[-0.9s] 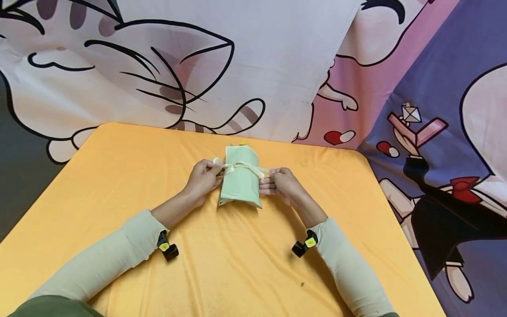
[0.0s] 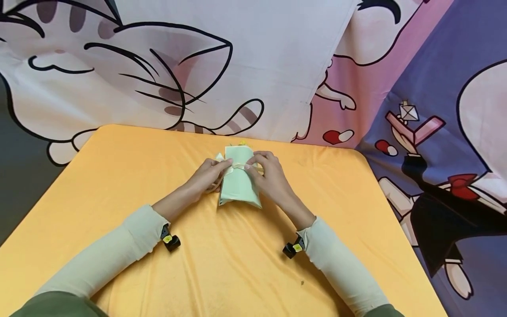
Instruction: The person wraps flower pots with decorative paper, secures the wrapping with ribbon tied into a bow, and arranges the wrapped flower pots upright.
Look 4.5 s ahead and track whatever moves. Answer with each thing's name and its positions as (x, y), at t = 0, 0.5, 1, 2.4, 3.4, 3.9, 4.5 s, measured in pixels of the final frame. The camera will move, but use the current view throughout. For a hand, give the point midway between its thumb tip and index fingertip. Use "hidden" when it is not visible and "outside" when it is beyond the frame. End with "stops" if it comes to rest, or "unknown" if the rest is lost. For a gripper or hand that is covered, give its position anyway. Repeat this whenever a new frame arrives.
flower pot wrapped in green paper: (239, 177) (242, 178) (244, 178) (241, 171) (239, 138) (238, 144) hidden
cream ribbon: (238, 166) (242, 167) (241, 167) (242, 167) (237, 155) (238, 162) hidden
left hand: (227, 169) (233, 173) (237, 175) (239, 165) (227, 141) (225, 149) unknown
right hand: (245, 166) (254, 170) (249, 170) (246, 170) (246, 142) (244, 151) unknown

